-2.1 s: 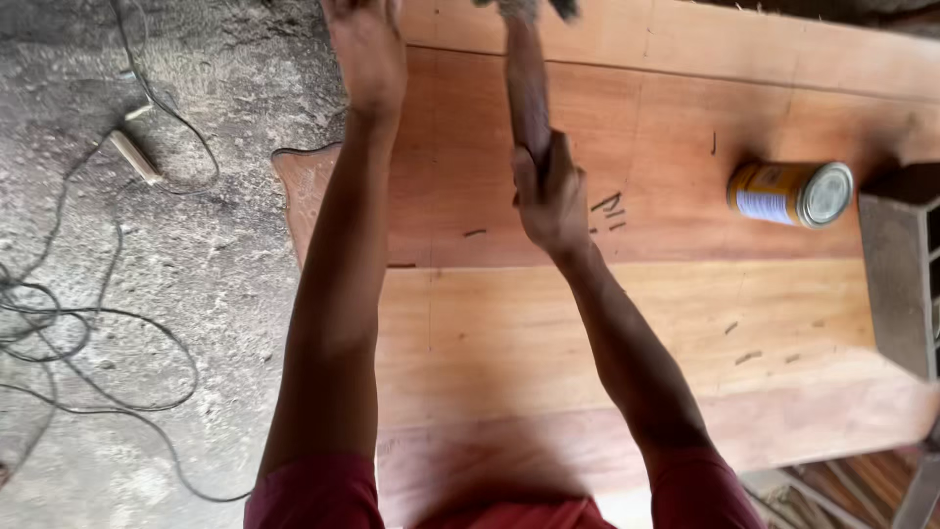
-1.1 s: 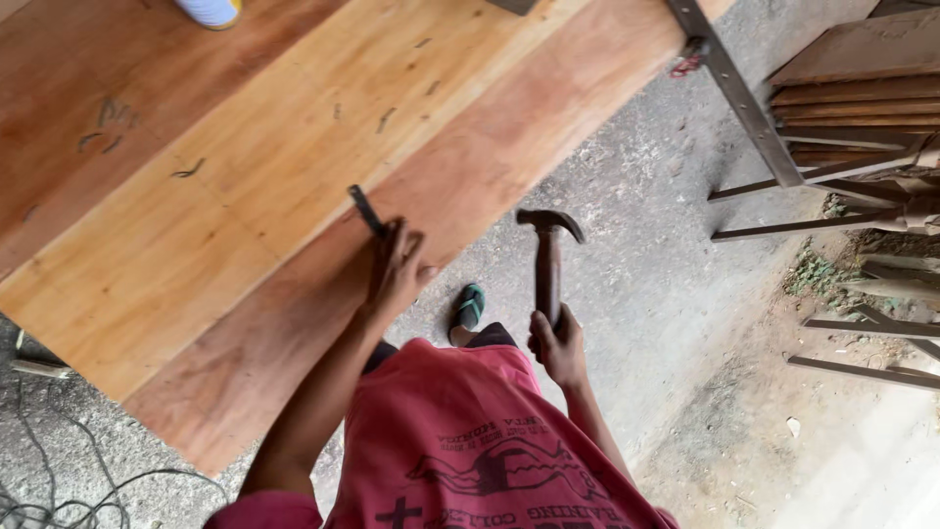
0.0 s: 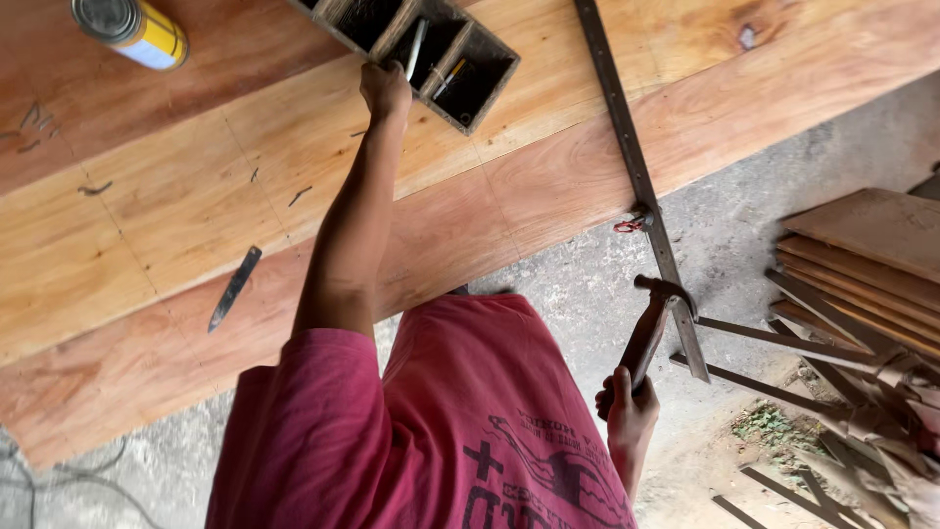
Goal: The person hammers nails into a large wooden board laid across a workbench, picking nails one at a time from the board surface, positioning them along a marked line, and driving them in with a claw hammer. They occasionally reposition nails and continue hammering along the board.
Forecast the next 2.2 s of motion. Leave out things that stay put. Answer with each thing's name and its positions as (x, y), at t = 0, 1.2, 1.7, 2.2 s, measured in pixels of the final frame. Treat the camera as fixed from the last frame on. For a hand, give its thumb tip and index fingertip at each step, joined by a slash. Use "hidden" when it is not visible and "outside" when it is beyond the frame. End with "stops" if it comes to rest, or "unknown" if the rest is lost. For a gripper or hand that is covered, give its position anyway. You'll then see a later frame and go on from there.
claw hammer: (646, 335) (604, 216) (590, 244) (605, 249)
single dark nail: (300, 195) (300, 195) (306, 217) hidden
left hand: (394, 49)/(393, 63) (329, 170)/(326, 164) (353, 198)/(346, 189) (398, 261)/(401, 258)
right hand: (621, 369)/(614, 379) (616, 264)/(623, 272) (596, 291)/(602, 300) (622, 294)/(625, 303)

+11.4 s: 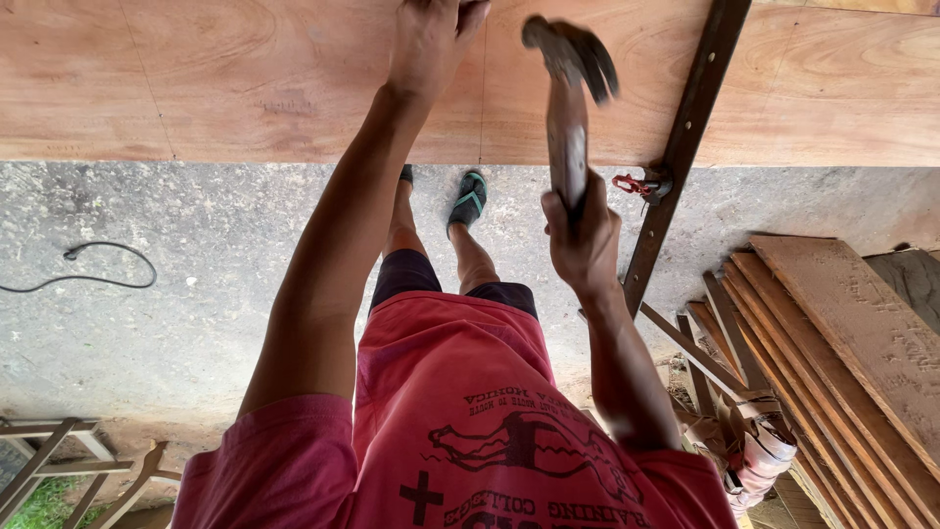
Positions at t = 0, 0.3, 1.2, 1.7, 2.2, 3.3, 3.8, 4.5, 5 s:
claw hammer: (567, 115) (545, 90) (570, 91) (628, 58) (554, 63) (551, 70) (551, 82) (563, 73) (549, 80)
right hand: (553, 195)/(567, 181) (536, 161)/(561, 144) (545, 163)/(575, 149) (584, 152)/(591, 147) (556, 137)/(562, 151) (541, 144)/(567, 140) (541, 148)/(573, 140) (539, 143)/(561, 135) (536, 137)/(557, 146)

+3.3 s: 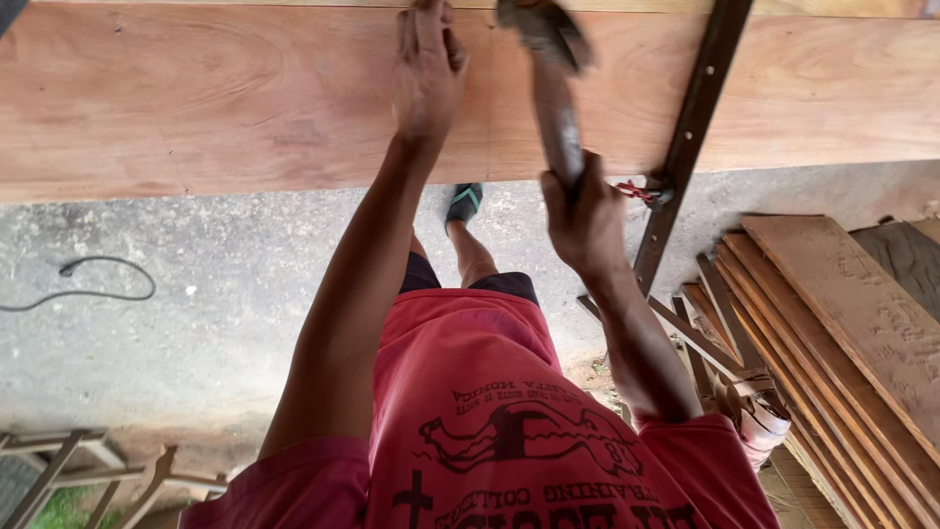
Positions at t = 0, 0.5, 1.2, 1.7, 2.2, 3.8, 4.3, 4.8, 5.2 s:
claw hammer: (555, 103) (554, 111) (564, 97) (549, 101) (552, 106) (592, 227) (578, 225) (580, 173) (585, 171)
left hand: (447, 47)/(441, 2) (449, 33)/outside (451, 26)/outside outside unknown
right hand: (549, 172)/(572, 165) (547, 172)/(576, 163) (543, 163)/(563, 154) (539, 155)/(558, 162) (541, 166)/(555, 171) (571, 281)/(560, 291) (553, 274)/(543, 288) (556, 229)/(563, 237) (571, 225)/(585, 226)

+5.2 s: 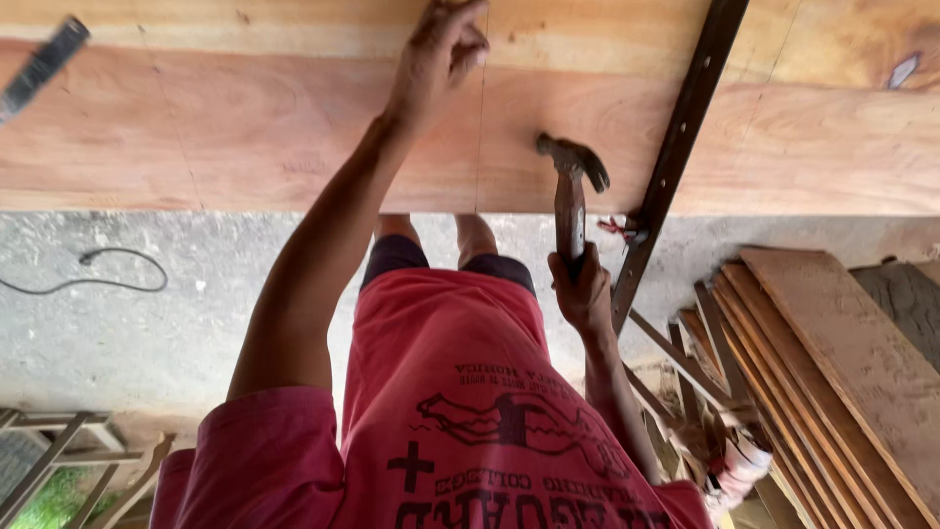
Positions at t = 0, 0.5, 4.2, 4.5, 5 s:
claw hammer: (570, 206) (572, 200) (554, 132) (550, 128) (561, 134)
left hand: (490, 38)/outside (486, 36)/outside (474, 46)/(471, 32) (487, 47)/(481, 27) outside
right hand: (554, 255)/(568, 256) (559, 252)/(567, 254) (544, 187)/(566, 176) (540, 185)/(562, 178) (548, 178)/(569, 177)

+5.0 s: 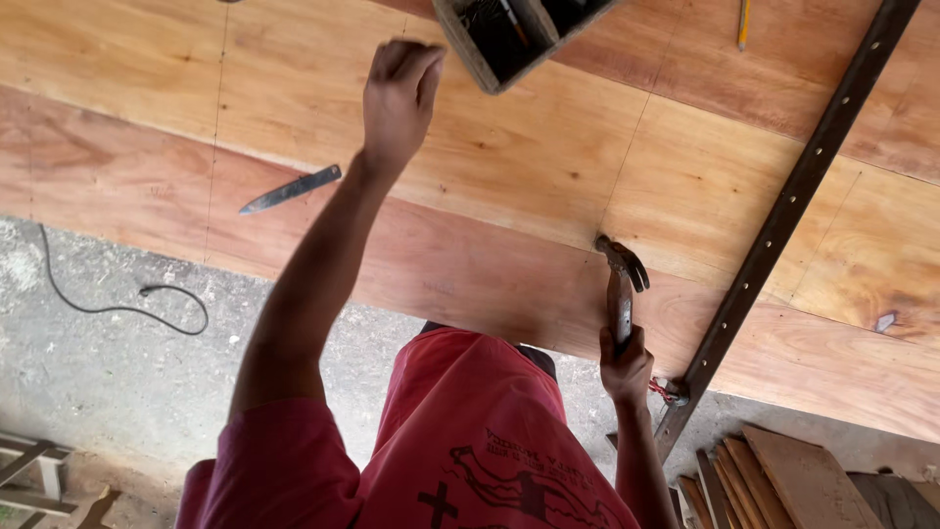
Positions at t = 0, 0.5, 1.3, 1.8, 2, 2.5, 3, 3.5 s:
left hand: (435, 70)/(437, 59) (506, 46)/(501, 42) (509, 32)/(512, 20) (474, 146)/(475, 143) (440, 124)/(446, 124) (447, 146)/(441, 143) (394, 153)/(394, 139) (613, 161)/(622, 128)

